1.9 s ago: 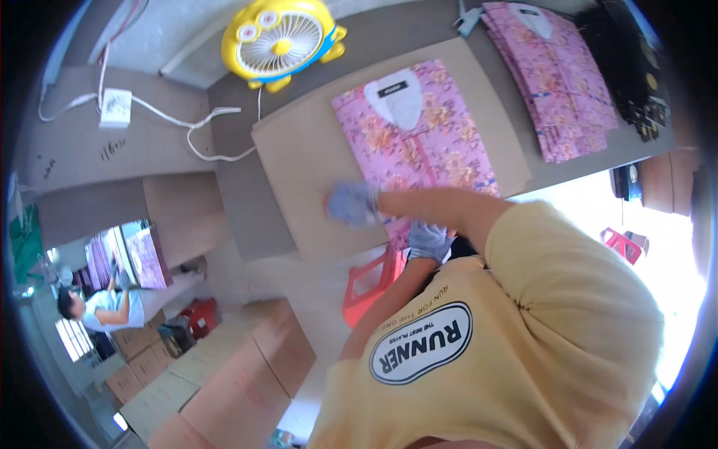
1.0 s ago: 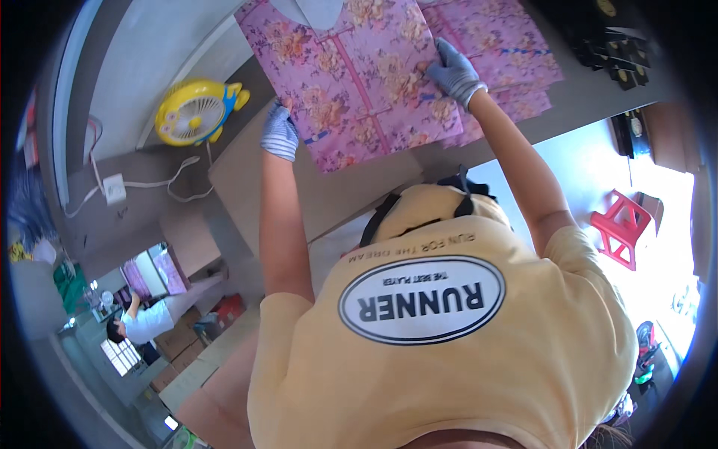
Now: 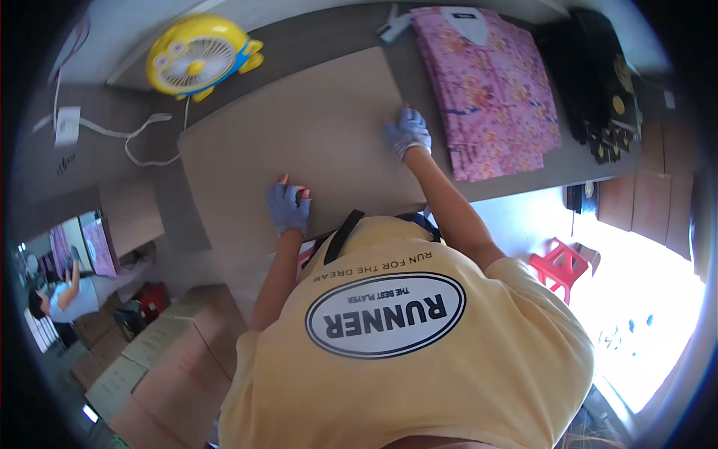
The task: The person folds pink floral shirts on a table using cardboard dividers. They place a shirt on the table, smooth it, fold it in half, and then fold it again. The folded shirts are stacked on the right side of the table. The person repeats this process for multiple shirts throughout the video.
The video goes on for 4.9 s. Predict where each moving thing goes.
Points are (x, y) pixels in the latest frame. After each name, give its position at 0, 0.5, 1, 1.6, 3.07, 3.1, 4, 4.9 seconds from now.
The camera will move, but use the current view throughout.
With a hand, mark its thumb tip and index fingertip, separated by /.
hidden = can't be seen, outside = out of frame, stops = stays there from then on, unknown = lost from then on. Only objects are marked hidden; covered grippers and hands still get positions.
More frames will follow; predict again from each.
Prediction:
pink floral paper shirt with brown backing: (303, 146) (344, 143) (344, 146) (347, 150) (356, 142) (357, 143) (337, 142) (368, 141)
left hand: (305, 191)/(299, 187) (228, 199)/(214, 199) (216, 164)/(216, 158) (286, 140)/(270, 122) (293, 230)/(285, 224) (293, 230)/(288, 225) (286, 196)/(263, 179) (345, 198)/(324, 172)
right hand: (387, 122)/(406, 106) (437, 90)/(444, 89) (392, 81)/(391, 64) (310, 130)/(315, 103) (319, 159)/(317, 131) (319, 157)/(317, 130) (327, 170)/(322, 146) (220, 120)/(207, 111)

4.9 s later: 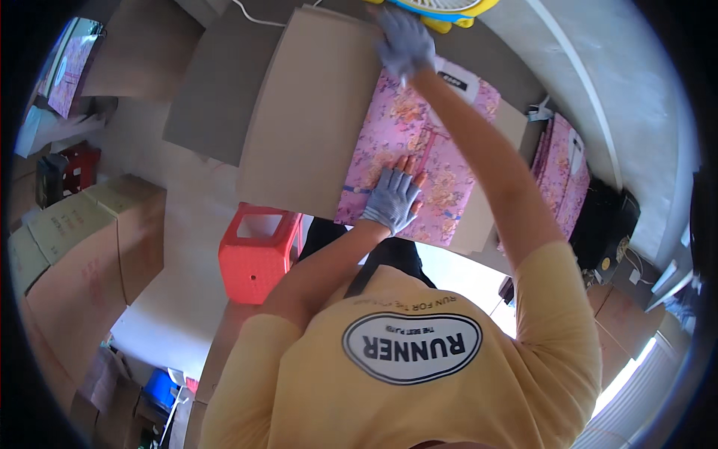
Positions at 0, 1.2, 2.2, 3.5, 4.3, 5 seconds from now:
pink floral paper shirt with brown backing: (421, 152) (421, 156) (415, 165) stops
left hand: (419, 204)/(424, 171) (414, 230)/(423, 204) (400, 190)/(415, 172) stops
right hand: (381, 35)/(379, 14) (352, 21)/(355, 9) (387, 231)/(384, 220) (389, 234)/(388, 221) stops

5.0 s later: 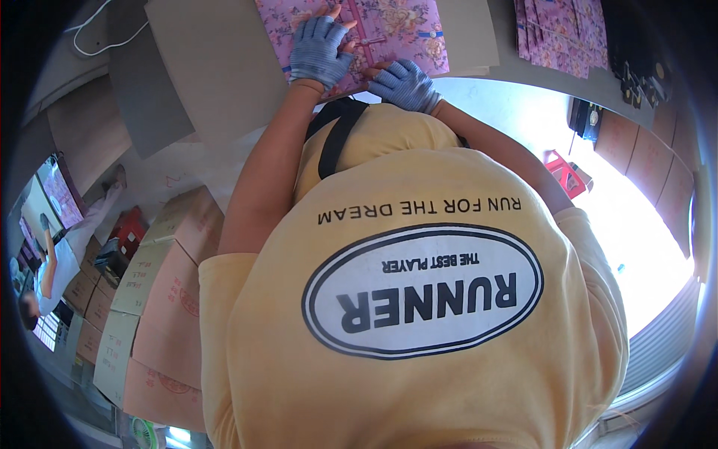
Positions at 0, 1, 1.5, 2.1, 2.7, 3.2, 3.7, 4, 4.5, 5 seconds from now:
pink floral paper shirt with brown backing: (357, 17) outside outside outside (347, 8) outside outside outside outside outside
pink floral paper shirt with brown backing: (224, 51) (224, 51) (224, 51) (224, 51) (224, 51) (224, 51) (224, 51) (224, 51) (318, 1) (354, 3)
left hand: (353, 44)/(353, 20) (359, 82)/(355, 26) (362, 92)/(361, 33) (358, 83)/(355, 28) (360, 66)/(367, 31) (383, 64)/(388, 33) (522, 1)/outside (534, 2)/outside (346, 61)/(349, 47) (229, 54)/(206, 59)
right hand: (378, 94)/(371, 86) (385, 71)/(381, 56) outside (375, 17)/(356, 3) (437, 113)/(431, 100) (470, 76)/(467, 59) (559, 31)/(563, 29) (505, 65)/(505, 53) outside outside

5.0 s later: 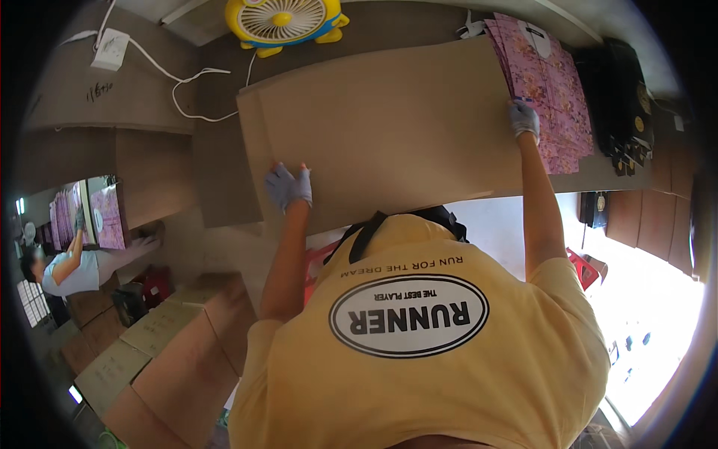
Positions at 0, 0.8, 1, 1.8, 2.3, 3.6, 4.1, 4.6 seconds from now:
pink floral paper shirt with brown backing: (393, 132) (387, 141) (391, 143) (387, 170) (387, 176) (387, 142) stops
left hand: (297, 164)/(277, 163) (368, 114)/(355, 95) (361, 109)/(350, 91) (355, 116)/(349, 93) (360, 113)/(349, 94) (362, 115)/(355, 96) (365, 118)/(357, 98) (373, 121)/(363, 103)
right hand: (508, 101)/(510, 100) (406, 108)/(404, 83) (412, 105)/(410, 82) (389, 132)/(392, 103) (387, 136)/(390, 106) (388, 129)/(401, 104) (388, 131)/(399, 101) (392, 128)/(398, 100)

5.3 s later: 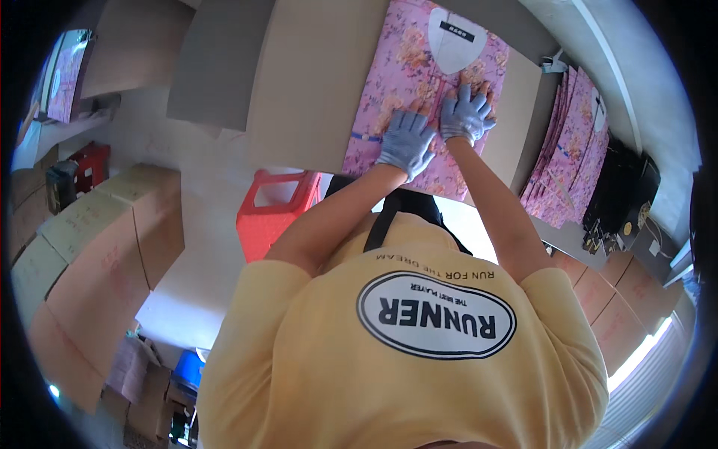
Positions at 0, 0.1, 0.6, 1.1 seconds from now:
left hand: (432, 139)/(435, 119) (420, 124)/(424, 107) (414, 3)/outside (398, 121)/(407, 96)

